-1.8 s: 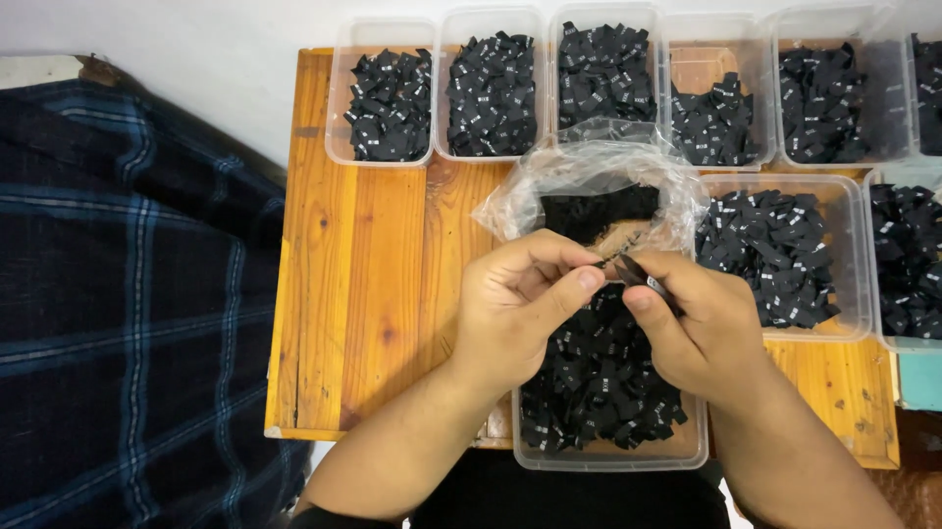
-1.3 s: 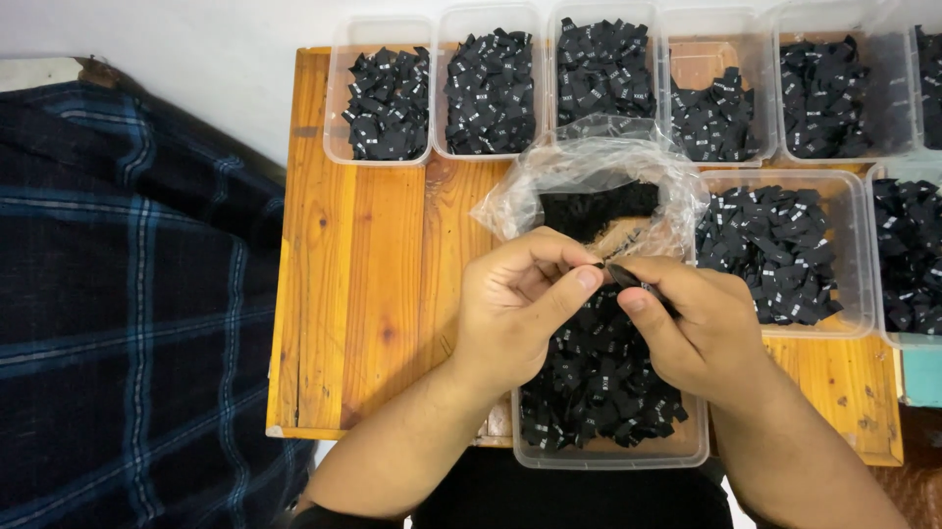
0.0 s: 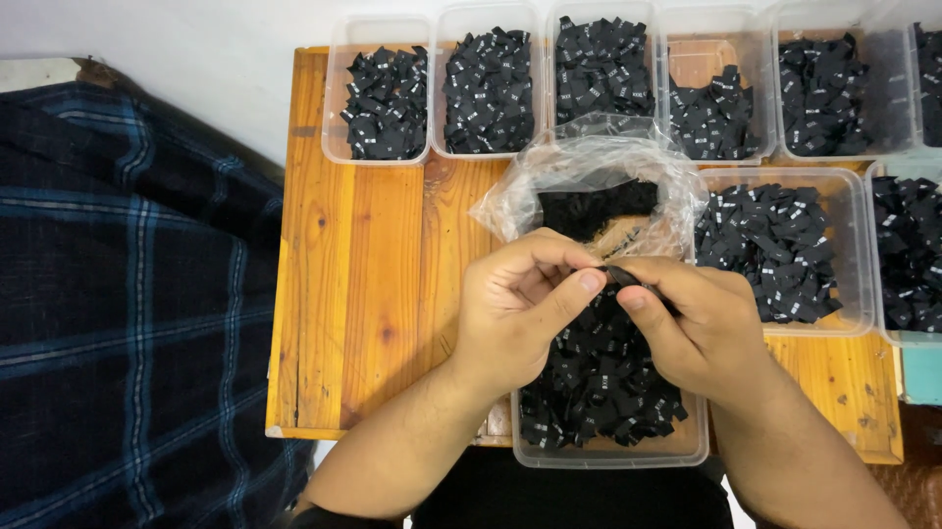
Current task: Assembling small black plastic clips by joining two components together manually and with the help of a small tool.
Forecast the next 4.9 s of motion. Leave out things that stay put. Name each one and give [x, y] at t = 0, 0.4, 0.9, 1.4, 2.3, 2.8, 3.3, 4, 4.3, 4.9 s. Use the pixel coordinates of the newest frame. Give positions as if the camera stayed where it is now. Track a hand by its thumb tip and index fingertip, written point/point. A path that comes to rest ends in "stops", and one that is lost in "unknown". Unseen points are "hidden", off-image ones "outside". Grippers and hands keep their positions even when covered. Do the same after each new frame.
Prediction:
black thread snips: [633, 284] [637, 283] [635, 283] [634, 282] [633, 282] [632, 279] [657, 254] [678, 272] stops
left hand: [599, 272]/[599, 260] [591, 266]/[594, 251] [598, 270]/[594, 261] [600, 272]/[600, 263] [601, 270]/[600, 264] [597, 264]/[595, 256] [605, 266]/[595, 243] [603, 275]/[596, 230] [598, 274]/[590, 223] [606, 282]/[595, 218]
right hand: [625, 282]/[605, 276] [630, 287]/[610, 281] [626, 286]/[611, 278] [623, 288]/[612, 277] [623, 286]/[608, 276] [624, 279]/[606, 274] [658, 266]/[624, 257] [627, 279]/[628, 274] stops

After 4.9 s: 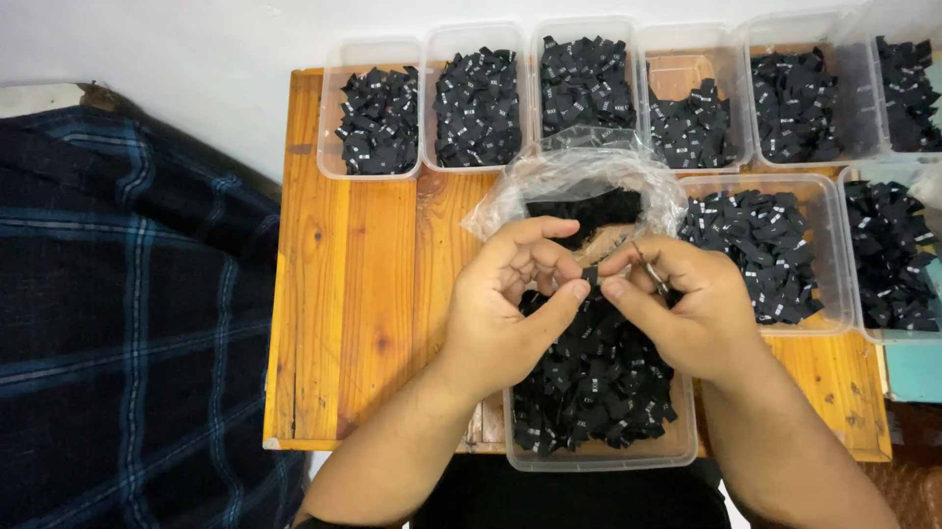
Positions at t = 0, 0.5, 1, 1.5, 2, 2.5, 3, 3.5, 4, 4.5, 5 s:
black thread snips: [655, 276] [651, 278] [657, 268] [658, 259] [654, 259] [657, 258] [665, 262] [620, 279] [612, 292] stops
small black fabric label: [590, 275] [598, 291] [601, 286] [600, 282] [605, 282] [613, 286] [610, 285] [576, 273] [583, 275] stops
left hand: [586, 284]/[574, 223] [593, 298]/[588, 229] [602, 295]/[596, 246] [606, 297]/[594, 244] [609, 287]/[600, 273] [615, 292]/[606, 277] [604, 292]/[598, 282] [571, 280]/[572, 275] [578, 282]/[575, 283] stops
right hand: [609, 282]/[605, 272] [605, 292]/[605, 281] [610, 281]/[610, 273] [618, 274]/[615, 271] [622, 276]/[619, 287] [626, 281]/[620, 288] [633, 281]/[619, 280] [623, 292]/[601, 291] [614, 303]/[591, 296] stops

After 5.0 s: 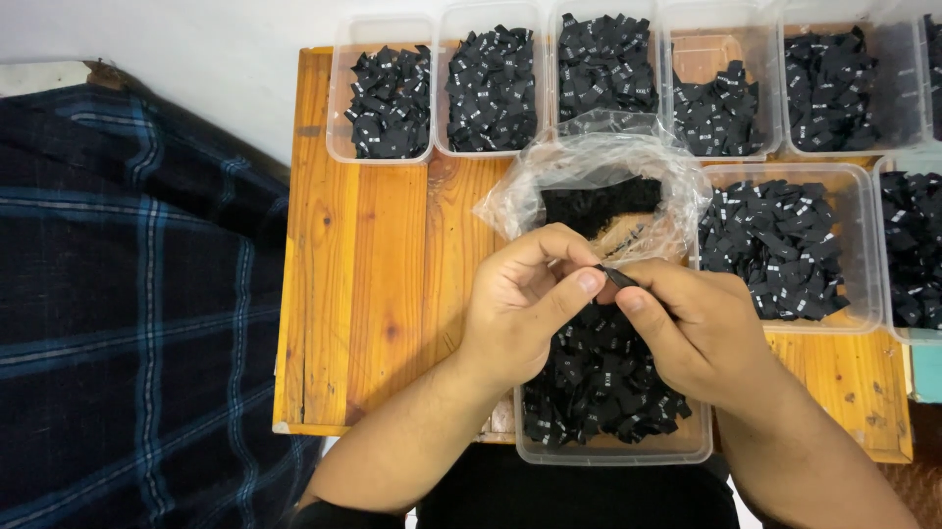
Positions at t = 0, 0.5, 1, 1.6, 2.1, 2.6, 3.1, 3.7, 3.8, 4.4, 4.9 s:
black thread snips: [624, 282] [627, 279] [626, 279] [625, 278] [622, 273] [618, 260] [615, 264] [624, 248] [643, 243] [673, 243] [678, 236]
small black fabric label: [601, 267] [597, 260] [600, 262] [601, 264] [602, 262] [598, 251] [598, 254] [598, 253] [600, 251] [619, 259] [616, 248]
left hand: [595, 274]/[597, 275] [591, 265]/[593, 265] [594, 269]/[593, 270] [597, 272]/[599, 273] [596, 272]/[595, 272] [600, 256]/[599, 245] [602, 263]/[599, 252] [596, 255]/[594, 247] [599, 260]/[595, 249] [614, 271]/[604, 254] [605, 259]/[595, 234]
right hand: [627, 293]/[603, 285] [630, 292]/[608, 282] [628, 291]/[612, 279] [630, 292]/[611, 282] [629, 285]/[615, 289] [632, 264]/[605, 298] [626, 271]/[594, 287] [643, 261]/[604, 284] [659, 245]/[613, 271] [628, 259]/[634, 271] [629, 249]/[616, 237]

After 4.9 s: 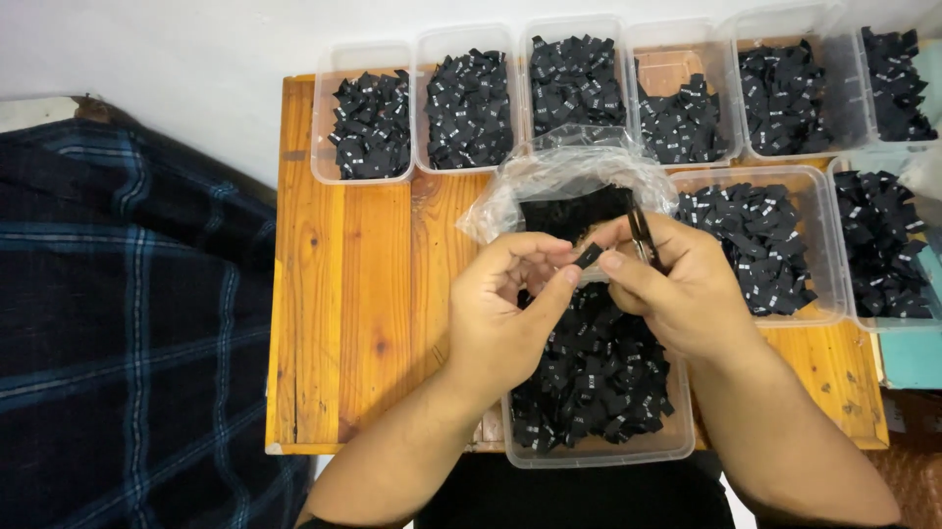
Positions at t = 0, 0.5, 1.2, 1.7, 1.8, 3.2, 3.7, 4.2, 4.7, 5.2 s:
black thread snips: [645, 242] [696, 216] [747, 206] [752, 222] [739, 222] [816, 197] [890, 169] [879, 156] [866, 142] [627, 328]
small black fabric label: [587, 256] [630, 233] [703, 208] [722, 225] [713, 221] [755, 177] [837, 154] [898, 113] hidden hidden
left hand: [577, 266]/[566, 244] [646, 442]/[633, 438] [569, 284]/[575, 290] [569, 267]/[582, 270] [573, 270]/[584, 272] [564, 269]/[579, 265] [564, 269]/[579, 267] [580, 283]/[592, 281] [566, 268]/[579, 272] [518, 259]/[545, 265]
right hand: [601, 257]/[588, 246] [670, 227]/[673, 235] [731, 207]/[706, 205] [737, 235]/[722, 211] [719, 236]/[724, 205] [756, 195]/[767, 196] [822, 164]/[828, 181] [899, 119]/[910, 142] [824, 148]/[823, 129] [628, 340]/[607, 319]

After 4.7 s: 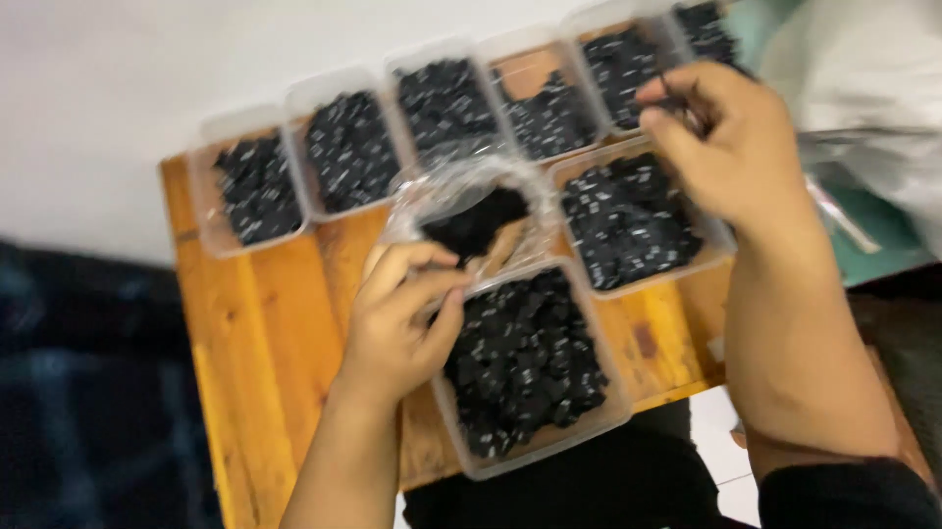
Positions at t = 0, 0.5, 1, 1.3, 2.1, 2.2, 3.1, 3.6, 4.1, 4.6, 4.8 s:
black thread snips: [683, 106] [542, 318] [550, 300] [542, 318] [556, 299] [557, 315] [540, 311] [545, 291] [541, 294] [554, 284] [561, 280]
left hand: [455, 282]/[469, 282] [415, 283]/[439, 283] [422, 292]/[442, 296] [422, 292]/[445, 295] [439, 294]/[460, 295] [432, 291]/[450, 291] [426, 282]/[447, 286] [421, 278]/[440, 282] [422, 270]/[443, 278] [401, 259]/[425, 264] [401, 259]/[417, 266]
right hand: [653, 118]/[648, 102] [546, 329]/[523, 315] [553, 307]/[524, 287] [568, 319]/[514, 298] [565, 311]/[521, 289] [560, 326]/[525, 302] [559, 314]/[529, 300] [542, 307]/[520, 294] [546, 306]/[517, 303] [531, 289]/[517, 283] [535, 294]/[524, 286]

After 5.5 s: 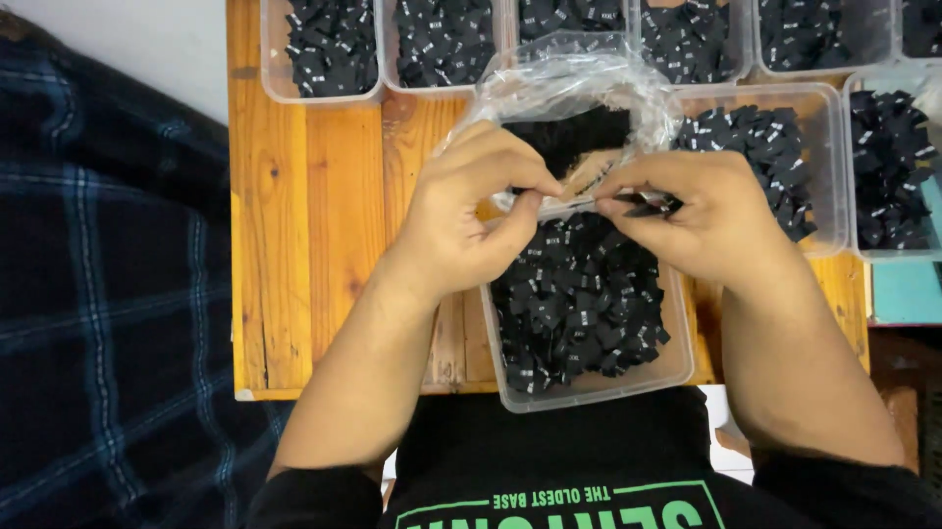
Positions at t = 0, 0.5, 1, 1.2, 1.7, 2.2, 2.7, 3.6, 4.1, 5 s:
black thread snips: [648, 206] [671, 207] [651, 215] [659, 219] [679, 214] [679, 211] [685, 221] [676, 202] [697, 157] [610, 167]
small black fabric label: [593, 201] [592, 208] [588, 198] [594, 200] [604, 203] [601, 207] [611, 217] [600, 194] [585, 156] [583, 151]
left hand: [534, 185]/[557, 197] [581, 238]/[580, 205] [585, 213]/[584, 175] [595, 210]/[604, 149] [586, 216]/[602, 142] [581, 221]/[588, 152] [606, 226]/[605, 150] [597, 202]/[594, 158] [579, 165]/[577, 139] [577, 152]/[580, 147]
right hand: [603, 207]/[599, 197] [612, 207]/[616, 196] [592, 212]/[595, 197] [602, 215]/[602, 204] [612, 198]/[613, 187] [621, 199]/[622, 195] [623, 201]/[622, 197] [616, 173]/[613, 173] [717, 152]/[658, 128] [620, 177]/[621, 163]

